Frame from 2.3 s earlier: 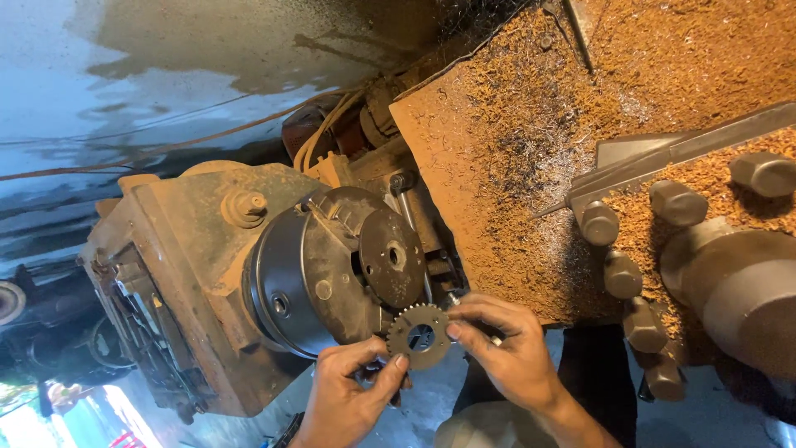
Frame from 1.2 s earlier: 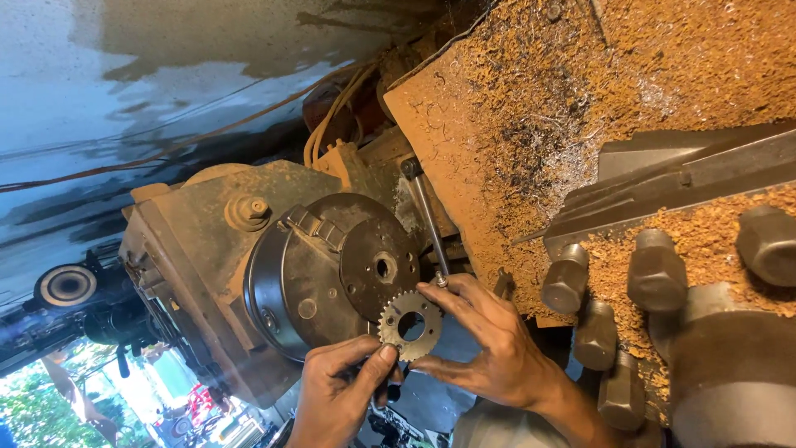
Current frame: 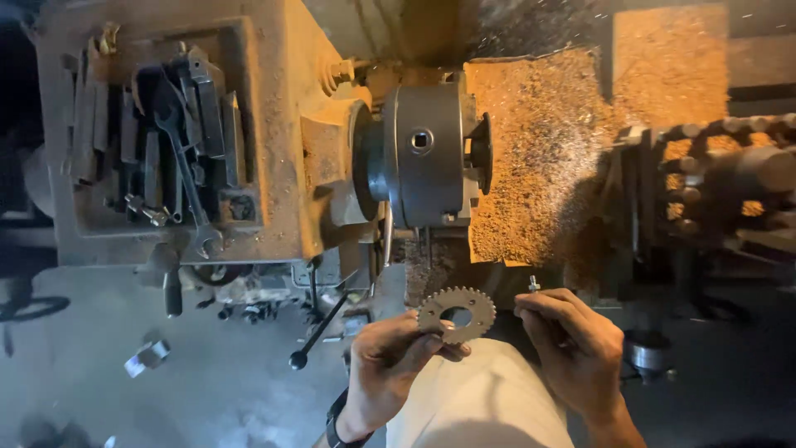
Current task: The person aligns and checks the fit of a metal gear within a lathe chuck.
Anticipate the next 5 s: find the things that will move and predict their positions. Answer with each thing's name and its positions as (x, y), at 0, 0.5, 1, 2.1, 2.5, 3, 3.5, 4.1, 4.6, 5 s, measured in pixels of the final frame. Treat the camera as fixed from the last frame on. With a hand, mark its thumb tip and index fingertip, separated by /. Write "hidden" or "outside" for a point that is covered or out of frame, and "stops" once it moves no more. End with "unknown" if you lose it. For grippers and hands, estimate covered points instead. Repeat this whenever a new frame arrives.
toothed metal gear: (456, 316) (482, 362) (447, 358) (434, 336) (460, 347) (475, 349) (487, 357) (498, 427) (498, 419) (496, 405)
small shiny metal bolt: (535, 287) (524, 327) (513, 369) (460, 370) (453, 373) (474, 375) (496, 386) hidden hidden hidden
left hand: (436, 339)/(447, 331) (449, 387)/(464, 375) (420, 378)/(423, 368) (414, 357)/(417, 356) (437, 365)/(435, 361) (456, 370)/(453, 361) (459, 386)/(463, 382) (465, 434)/(451, 438) (461, 420)/(457, 428) (467, 413)/(461, 416)
right hand: (525, 310)/(525, 299) (513, 384)/(511, 379) (509, 385)/(522, 374) (467, 384)/(473, 374) (459, 389)/(463, 377) (476, 384)/(484, 379) (496, 384)/(506, 376) (479, 429)/(491, 413) (479, 425)/(493, 413) (476, 431)/(496, 416)

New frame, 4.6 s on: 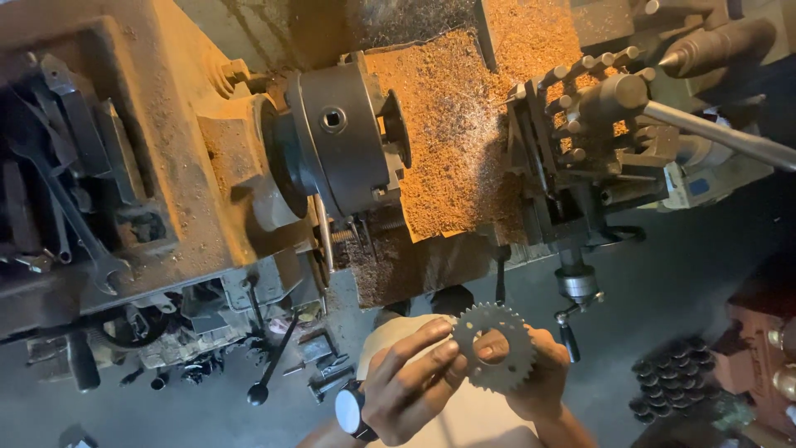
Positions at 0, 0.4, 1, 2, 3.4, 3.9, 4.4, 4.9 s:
toothed metal gear: (493, 347) (486, 334) (484, 326) (489, 342) (472, 339) (447, 302) (459, 305) (457, 301)
small shiny metal bolt: hidden hidden hidden hidden (503, 328) (489, 311) (490, 304) (483, 299)
left hand: (460, 360)/(460, 361) (463, 349)/(459, 346) (461, 344)/(460, 339) (460, 356)/(466, 364) (456, 360)/(446, 350) (435, 325)/(423, 327) (445, 330)/(437, 324) (444, 327)/(436, 321)
right hand: (478, 370)/(486, 352) (477, 377)/(490, 351) (473, 364)/(488, 348) (480, 374)/(480, 355) (504, 344)/(518, 330) (490, 326)/(504, 312) (489, 323)/(504, 305) (487, 313)/(500, 299)

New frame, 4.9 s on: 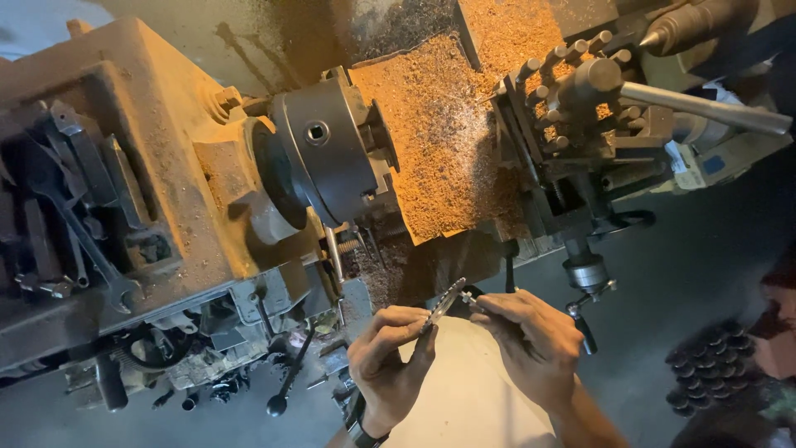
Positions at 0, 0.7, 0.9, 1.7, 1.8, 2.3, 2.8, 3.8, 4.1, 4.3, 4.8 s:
toothed metal gear: (445, 304) (449, 301) (451, 302) (450, 303) (451, 303) (449, 303) (450, 305) (425, 304) stops
left hand: (435, 330)/(425, 325) (441, 330)/(431, 330) (441, 329)/(432, 329) (440, 329)/(432, 326) (442, 329)/(433, 328) (440, 325)/(431, 328) (441, 329)/(431, 331) (415, 330)/(404, 333) (412, 337)/(401, 336) (414, 337)/(405, 337) (411, 333)/(408, 334)
right hand: (476, 312)/(486, 298) (473, 314)/(484, 300) (478, 311)/(486, 297) (481, 297)/(487, 299) (486, 297)/(490, 304) (484, 299)/(480, 293) (476, 310)/(479, 292) (494, 306)/(494, 292) (475, 318)/(468, 307) (467, 317)/(460, 310) (459, 312)/(450, 306)

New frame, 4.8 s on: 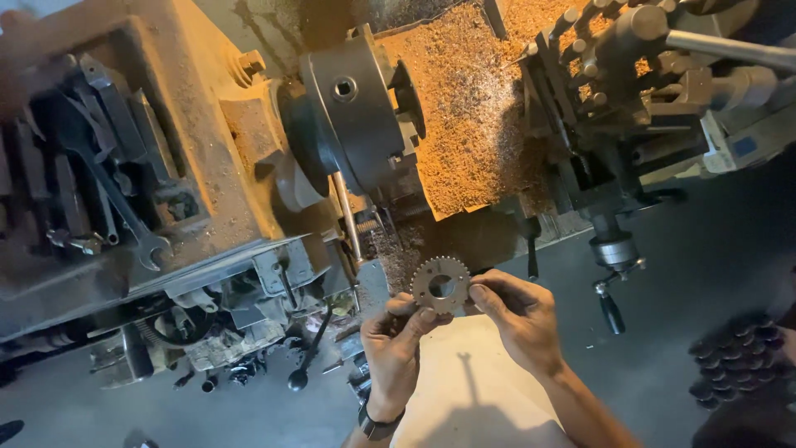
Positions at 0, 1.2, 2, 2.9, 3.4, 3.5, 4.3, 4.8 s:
toothed metal gear: (442, 286) (403, 174) (392, 152) stops
left hand: (427, 314)/(424, 315) (416, 175)/(404, 180) (403, 181)/(405, 158) (397, 176)/(407, 157) (394, 185)/(400, 160) (395, 186)/(402, 157) (391, 189)/(401, 164) (400, 179)/(405, 158)
right hand: (475, 293)/(466, 287) (417, 185)/(408, 192) (408, 161)/(403, 158) (413, 165)/(402, 150) stops

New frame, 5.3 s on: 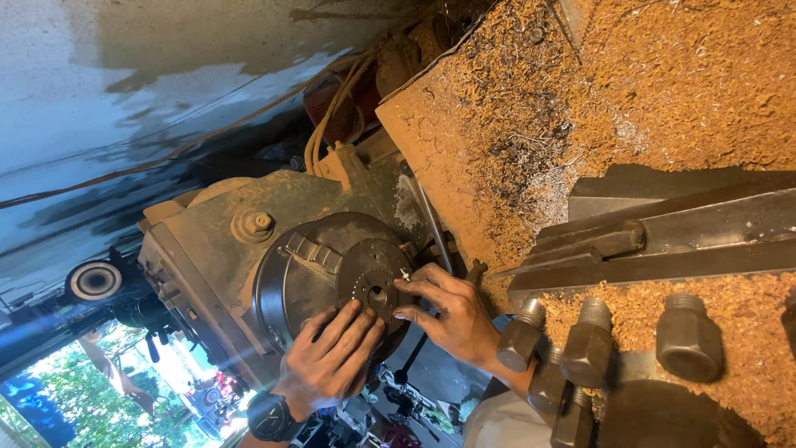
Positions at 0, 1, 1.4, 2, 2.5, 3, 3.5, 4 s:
toothed metal gear: (376, 292) (373, 295) (371, 294) (377, 298) (385, 312) (388, 317) stops
small shiny metal bolt: (405, 275) (391, 262) (396, 270) (401, 264) (400, 275) stops
left hand: (366, 349)/(379, 321) (373, 339)/(376, 317) (374, 339)/(378, 317) (376, 345)/(378, 326) (379, 363)/(377, 342) (374, 358)/(376, 341) stops
right hand: (400, 315)/(398, 284) (398, 307)/(382, 270) (393, 322)/(388, 279) (397, 313)/(390, 273) (393, 343)/(392, 289) (398, 347)/(389, 291) stops

